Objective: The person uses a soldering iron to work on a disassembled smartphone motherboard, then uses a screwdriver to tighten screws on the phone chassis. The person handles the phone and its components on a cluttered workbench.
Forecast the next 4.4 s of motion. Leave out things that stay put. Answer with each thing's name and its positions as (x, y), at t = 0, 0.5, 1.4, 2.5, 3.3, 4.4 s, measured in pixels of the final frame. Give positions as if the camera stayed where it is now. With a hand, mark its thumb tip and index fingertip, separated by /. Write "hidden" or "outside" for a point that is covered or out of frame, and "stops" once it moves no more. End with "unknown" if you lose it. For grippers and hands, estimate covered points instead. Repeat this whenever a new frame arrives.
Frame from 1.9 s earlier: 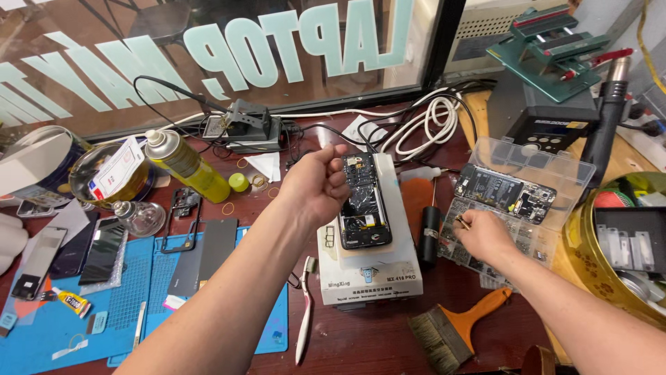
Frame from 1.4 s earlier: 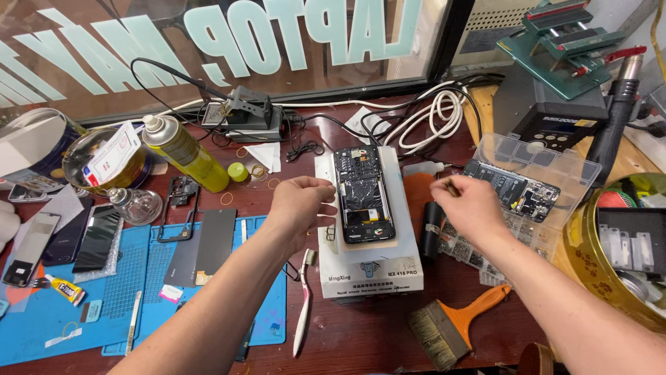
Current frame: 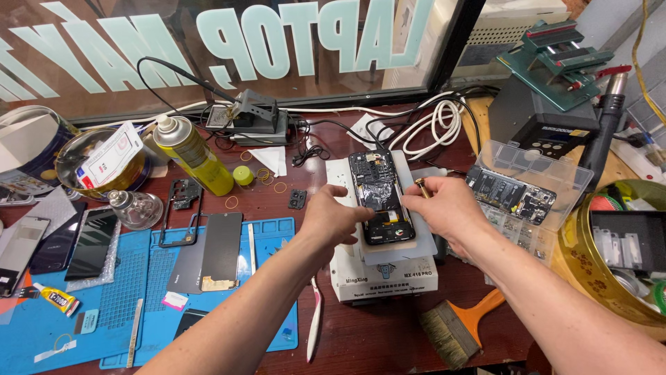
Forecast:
gold precision screwdriver: (424, 190) (421, 210) (530, 208) (496, 214) (515, 210) (530, 123)
left hand: (371, 217)/(345, 195) (379, 231)/(339, 180) (410, 205)/(405, 201) (465, 237)/(458, 232) (467, 219)/(465, 216) (440, 157)/(445, 140)
right hand: (402, 201)/(405, 199) (403, 234)/(408, 220) (536, 196)/(521, 207) (494, 209)/(490, 215) (518, 201)/(512, 210) (540, 116)/(541, 99)

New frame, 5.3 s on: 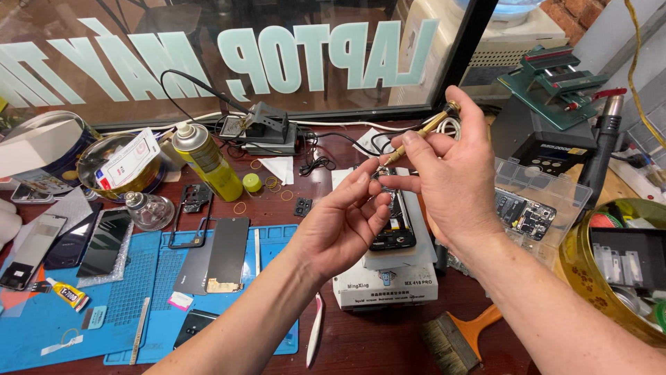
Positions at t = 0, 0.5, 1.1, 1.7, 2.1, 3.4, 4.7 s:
gold precision screwdriver: (419, 135) (408, 150) (417, 192) (423, 199) (414, 208) (406, 204) hidden
left hand: (360, 177)/(375, 159) (362, 190)/(375, 172) (373, 238)/(400, 183) (375, 249)/(404, 192) (368, 224)/(343, 181) (372, 230)/(341, 193) (365, 253)/(361, 208)
right hand: (412, 133)/(445, 89) (399, 153)/(429, 105) (410, 198)/(424, 158) (412, 212)/(426, 170) (414, 203)/(413, 183) (400, 216)/(402, 196) (365, 226)/(399, 186)

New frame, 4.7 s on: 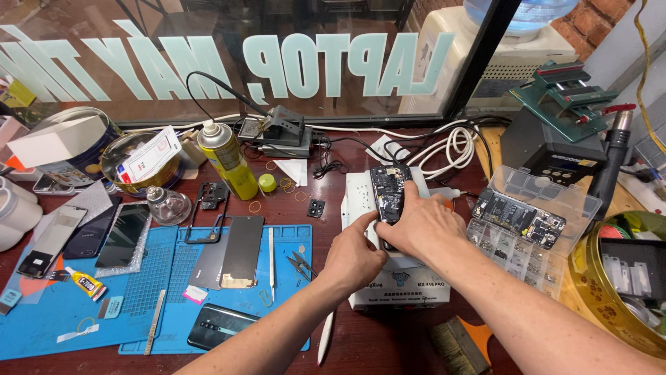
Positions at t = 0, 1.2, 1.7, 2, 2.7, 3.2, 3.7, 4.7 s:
black smartphone with exposed internals: (392, 204) (444, 191) (400, 184) (396, 179) (388, 169) stops
left hand: (379, 255)/(376, 212) (388, 237)/(367, 202) (382, 166)/(409, 169) (378, 160)/(396, 159) (376, 151)/(389, 150) stops
right hand: (380, 229)/(413, 191) (466, 189)/(471, 206) (425, 183)/(426, 164) (420, 184)/(416, 163) (413, 183)/(413, 157) stops

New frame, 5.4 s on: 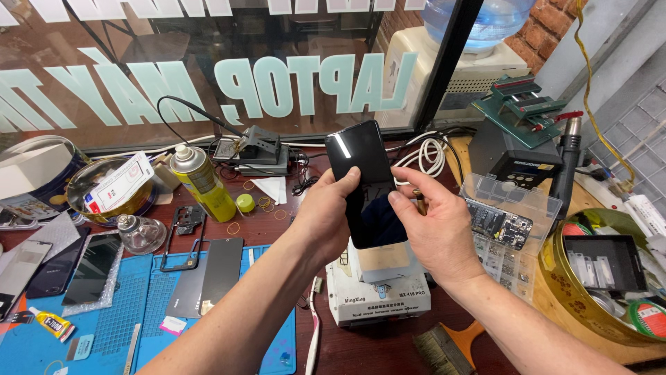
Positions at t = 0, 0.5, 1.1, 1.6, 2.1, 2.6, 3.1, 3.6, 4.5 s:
black smartphone with exposed internals: (367, 184) (370, 186) (364, 202) (370, 210) (371, 209) (368, 215) (376, 220) (377, 223) (380, 213)
gold precision screwdriver: (418, 196) (419, 195) (404, 186) hidden hidden hidden hidden (426, 201) (435, 234)
left hand: (354, 169)/(366, 167) (357, 169)/(361, 170) (335, 172)/(373, 182) (360, 200)/(369, 195) (361, 201)/(370, 194) (355, 178)/(366, 181) (365, 184)/(374, 187) (365, 183)/(377, 188) (360, 184)/(372, 181)
right hand: (391, 197)/(389, 171) (390, 195)/(394, 170) (384, 185)/(376, 178) (391, 189)/(388, 193) (392, 189)/(388, 192) (388, 193)/(384, 193) (394, 159)/(393, 171) (414, 160)/(404, 175) (398, 176)/(391, 188)

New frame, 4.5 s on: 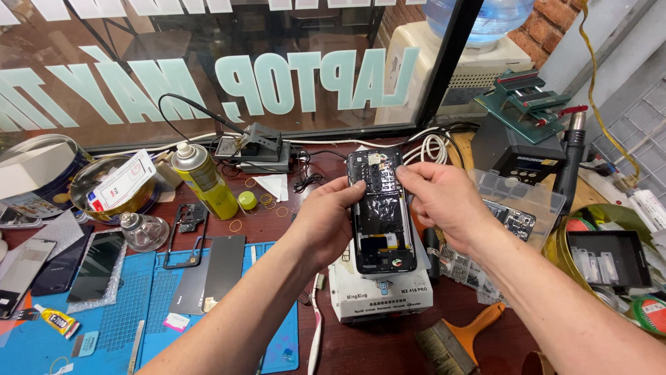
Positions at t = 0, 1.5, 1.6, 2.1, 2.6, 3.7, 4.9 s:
black smartphone with exposed internals: (382, 210) (380, 215) (379, 216) (376, 223) (388, 228) (367, 226) (367, 226)
gold precision screwdriver: (438, 231) (489, 241) (487, 244) (468, 249) (416, 170) (145, 283) (145, 273)
left hand: (362, 181)/(374, 178) (372, 228)/(372, 217) (371, 229)/(372, 219) (369, 235)/(355, 220) (375, 216)/(366, 203) (166, 304)/(155, 302) (186, 291)/(184, 295)
right hand: (400, 172)/(393, 185) (476, 220)/(474, 220) (475, 237)/(477, 230) (456, 242)/(453, 241) (400, 172)/(404, 160) (232, 245)/(236, 244) (265, 241)/(267, 239)

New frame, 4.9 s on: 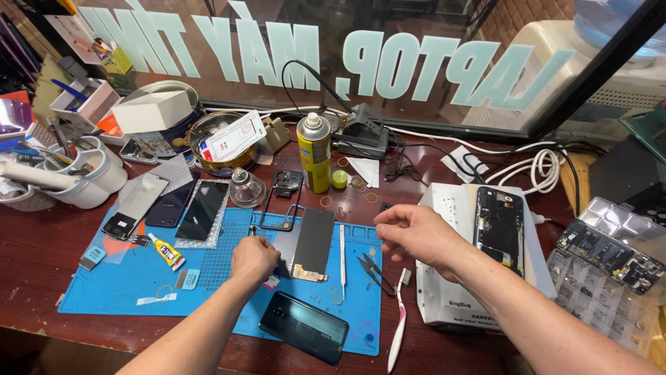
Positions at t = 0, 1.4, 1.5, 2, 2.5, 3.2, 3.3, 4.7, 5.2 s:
gold precision screwdriver: (252, 230) hidden hidden hidden (272, 245) stops
dark teal phone back cover: (304, 327) (364, 198) (380, 181) (438, 176) (534, 173) (520, 213) (510, 229) (497, 236) (503, 237)
left hand: (275, 255)/(272, 257) (372, 185)/(370, 182) (381, 162)/(381, 162) (388, 146)/(397, 149) (454, 192)/(445, 138) (505, 245)/(452, 222) (487, 242)/(449, 228) (459, 243)/(449, 231) (478, 242)/(453, 221)
right hand: (380, 229)/(375, 226) (416, 201)/(423, 193) (419, 197)/(429, 187) (483, 184)/(471, 182) (554, 183)/(543, 183) (515, 207)/(508, 204) (509, 214)/(502, 210) (501, 227)/(506, 220) (503, 225)/(505, 220)

